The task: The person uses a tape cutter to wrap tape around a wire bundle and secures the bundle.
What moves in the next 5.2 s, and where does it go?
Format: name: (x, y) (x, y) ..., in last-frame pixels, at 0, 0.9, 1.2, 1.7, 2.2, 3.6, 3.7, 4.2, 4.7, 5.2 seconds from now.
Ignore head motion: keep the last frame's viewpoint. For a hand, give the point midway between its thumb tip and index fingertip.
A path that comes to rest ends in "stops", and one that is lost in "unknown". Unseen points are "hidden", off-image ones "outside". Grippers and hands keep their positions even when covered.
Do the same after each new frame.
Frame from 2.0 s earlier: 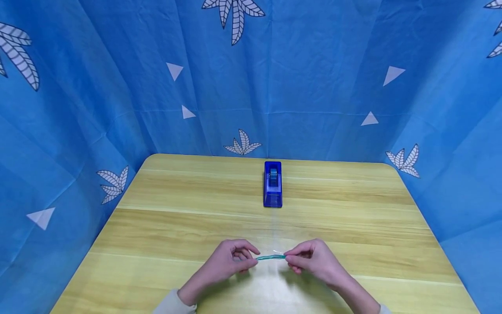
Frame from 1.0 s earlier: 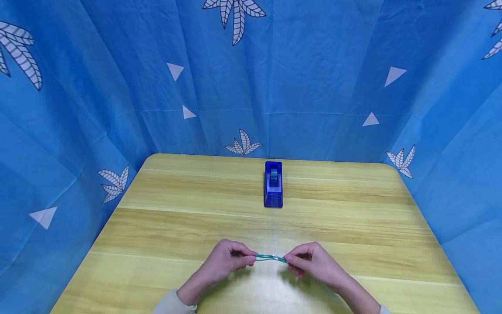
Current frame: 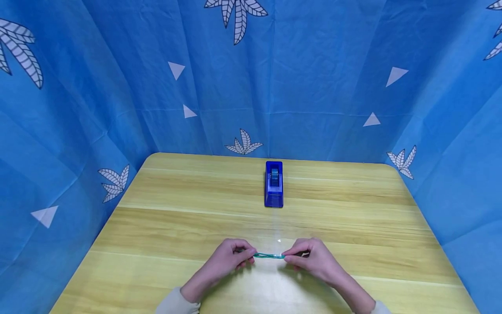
green wire bundle: (269, 256) (271, 257) (272, 256) (274, 254) (275, 252) (273, 250) (272, 248) stops
left hand: (258, 252) (259, 253) (260, 253) (261, 252) (262, 257) (262, 252) (261, 251) (260, 247) (260, 242) (261, 239)
right hand: (284, 257) (289, 253) (288, 252) (289, 250) (288, 250) (288, 250) (287, 250) (286, 248) (286, 246) (287, 243)

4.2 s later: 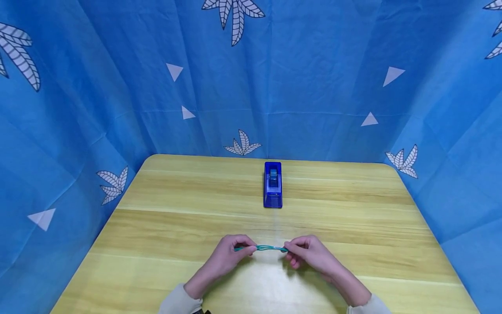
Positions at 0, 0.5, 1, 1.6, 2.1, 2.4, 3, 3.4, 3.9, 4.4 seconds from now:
green wire bundle: (268, 248) (268, 247) (271, 246) (271, 246) (270, 244) (272, 242) (267, 239) stops
left hand: (259, 248) (259, 243) (260, 240) (260, 239) (261, 242) (261, 241) (259, 238) (258, 238) (256, 236) (256, 233)
right hand: (285, 249) (285, 247) (286, 243) (285, 243) (287, 242) (287, 241) (284, 240) (284, 242) (284, 238) (283, 232)

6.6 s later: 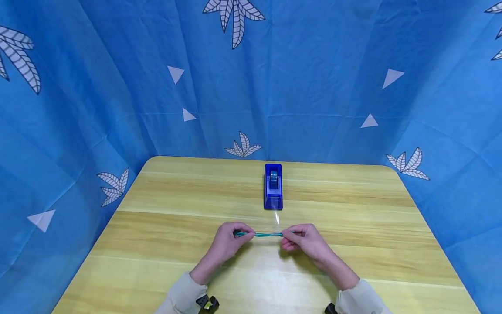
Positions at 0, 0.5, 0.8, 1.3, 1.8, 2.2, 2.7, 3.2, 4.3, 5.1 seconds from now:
green wire bundle: (267, 235) (269, 232) (269, 233) (267, 231) (267, 229) (267, 228) (267, 228) (268, 227) (266, 225) (264, 222)
left hand: (257, 233) (258, 232) (257, 233) (256, 230) (257, 227) (255, 227) (254, 225) stops
right hand: (283, 235) (284, 233) (284, 232) (282, 233) (284, 232) (283, 229) (282, 226) stops

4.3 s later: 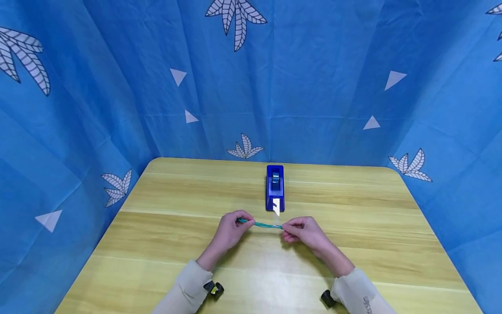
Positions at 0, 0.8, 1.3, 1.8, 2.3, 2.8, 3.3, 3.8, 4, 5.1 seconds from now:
right hand: (283, 227) (283, 225) (283, 227) (284, 226) (285, 222) (285, 221) stops

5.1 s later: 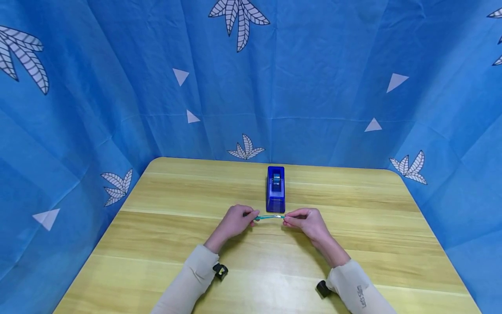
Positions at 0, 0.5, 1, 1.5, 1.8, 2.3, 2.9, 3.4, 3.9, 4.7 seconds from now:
left hand: (259, 216) (260, 216) (261, 213) (261, 209) (261, 211) (261, 211) (262, 210) (262, 209) (264, 207) (268, 208)
right hand: (286, 218) (284, 214) (283, 218) (284, 216) (284, 216) (285, 214) (287, 210) stops

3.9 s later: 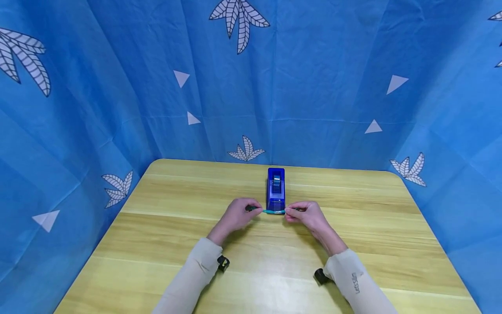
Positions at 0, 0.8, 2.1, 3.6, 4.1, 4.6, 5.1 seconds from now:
left hand: (264, 209) (269, 209) (277, 203) stops

